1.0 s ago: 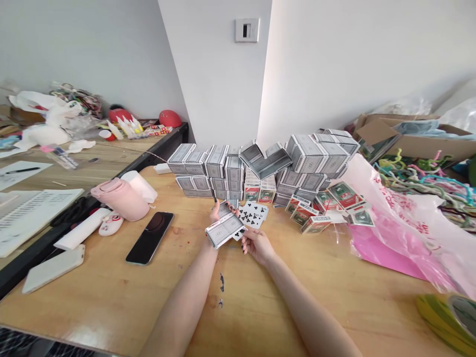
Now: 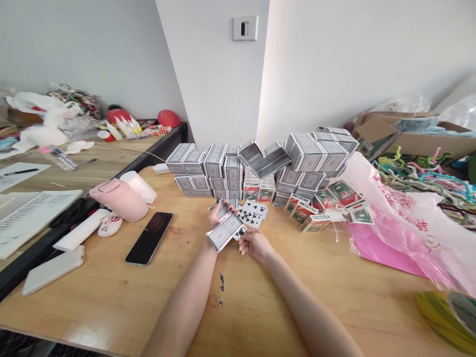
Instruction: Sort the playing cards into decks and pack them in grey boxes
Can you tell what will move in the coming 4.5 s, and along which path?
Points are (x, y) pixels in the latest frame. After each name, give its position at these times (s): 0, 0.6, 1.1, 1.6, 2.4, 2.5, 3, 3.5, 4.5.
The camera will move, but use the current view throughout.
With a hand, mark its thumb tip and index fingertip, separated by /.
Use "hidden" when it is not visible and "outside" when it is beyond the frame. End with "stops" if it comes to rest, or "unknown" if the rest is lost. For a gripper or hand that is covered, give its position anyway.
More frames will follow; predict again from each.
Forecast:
grey box piece of folded cards: (225, 232) (227, 233) (227, 233) (226, 231) (226, 235) (230, 232) (244, 231) stops
left hand: (220, 201)/(225, 206) (226, 203)/(226, 208) (227, 205)/(227, 206) (225, 205)/(225, 207) (226, 205)/(229, 206) (229, 206)/(230, 205) (247, 215)/(252, 208) (248, 217)/(252, 210) (245, 221)/(242, 211)
right hand: (239, 236)/(241, 239) (240, 237)/(243, 239) (239, 235)/(242, 238) (242, 232)/(245, 237) (240, 231)/(238, 233) (244, 227)/(242, 229) (255, 220)/(251, 220) stops

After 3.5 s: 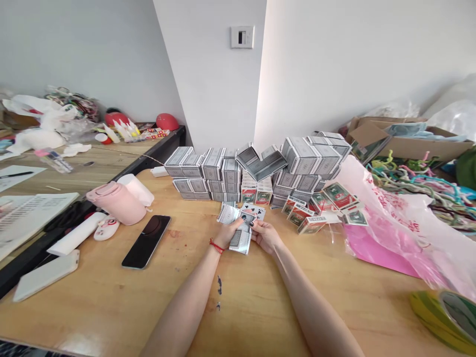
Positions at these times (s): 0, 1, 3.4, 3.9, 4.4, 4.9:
grey box piece of folded cards: (241, 236) (240, 236) (239, 235) (241, 235) (249, 227) (239, 214)
left hand: (245, 219)/(250, 213) (243, 223)/(239, 213) (242, 223)/(241, 224) unknown
right hand: (250, 224)/(250, 225) (250, 225)/(250, 225) (247, 227)/(241, 231) (251, 223)/(248, 233) (261, 215)/(255, 225) (251, 227)/(254, 211)

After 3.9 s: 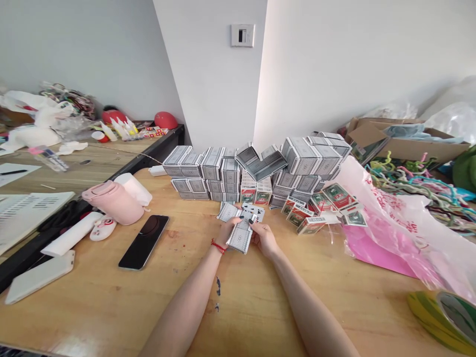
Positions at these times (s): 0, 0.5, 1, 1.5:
grey box piece of folded cards: (240, 235) (248, 227) (239, 214) (243, 210)
right hand: (250, 223)/(247, 233) (261, 215)/(255, 225) (250, 227)/(254, 211) (259, 220)/(260, 218)

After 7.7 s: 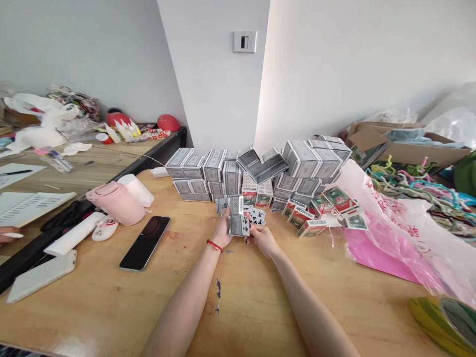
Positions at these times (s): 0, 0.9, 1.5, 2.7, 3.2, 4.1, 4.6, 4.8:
grey box piece of folded cards: (236, 216) (240, 220) (240, 219) (242, 219) (241, 219) (238, 214) (242, 214) (245, 213)
clubs playing card: (246, 225) (246, 229) hidden hidden hidden (256, 220) (264, 214) (266, 218)
left hand: (230, 206)/(244, 209) (233, 208)/(245, 210) (242, 218)/(249, 217) (251, 225)/(252, 219) (252, 225)/(252, 217) (244, 217)/(248, 214) (247, 220)/(245, 212) (248, 222)/(246, 213)
right hand: (248, 226)/(246, 236) (244, 231)/(239, 235) (245, 227)/(242, 234) (245, 232)/(246, 236) (243, 232)/(243, 238) (256, 226)/(262, 217) (268, 217)/(266, 218) (267, 218)/(270, 218)

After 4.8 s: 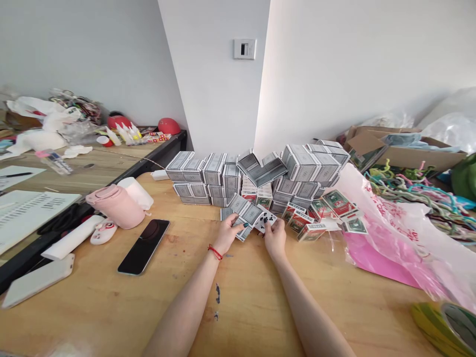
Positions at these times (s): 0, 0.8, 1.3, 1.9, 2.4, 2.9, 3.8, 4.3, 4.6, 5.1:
grey box piece of folded cards: (245, 216) (234, 224) (235, 231) (235, 228) (235, 232) (239, 234) (241, 233) stops
clubs playing card: (266, 221) (267, 215) (257, 219) (252, 216) (257, 219) (256, 219) (258, 220) stops
left hand: (247, 225)/(246, 216) (229, 232)/(232, 218) (231, 232)/(233, 229) (231, 228)/(231, 225) (233, 225)/(233, 219) (237, 226)/(237, 222) (236, 221)/(237, 219) (239, 226)/(238, 226) (239, 225)/(239, 227) (244, 231)/(242, 231)
right hand: (267, 221)/(270, 221) (276, 217)/(272, 221) (265, 222)/(265, 224) (261, 224)/(258, 221) (261, 222)/(259, 219) (255, 222)/(255, 222) (258, 222)/(260, 225) (258, 224)/(258, 226) (261, 227)/(260, 232) (263, 226)/(261, 229)

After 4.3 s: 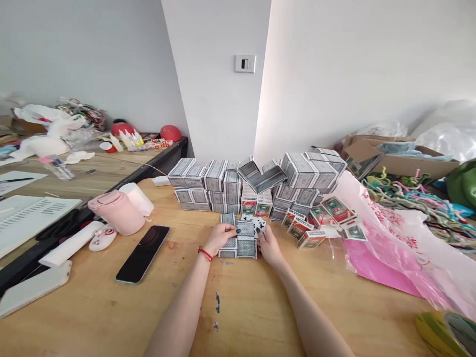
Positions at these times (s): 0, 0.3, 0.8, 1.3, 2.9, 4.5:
grey box piece of folded cards: (241, 241) (242, 242) (244, 242) (245, 243) (243, 245) (242, 260)
clubs playing card: (258, 227) (258, 228) (259, 228) (260, 227) (258, 229) (257, 237)
right hand: (259, 231)/(258, 233) (261, 234)/(260, 239) (264, 233)/(262, 236) (262, 230)/(262, 239) (256, 233)/(256, 239) (250, 238)/(250, 246)

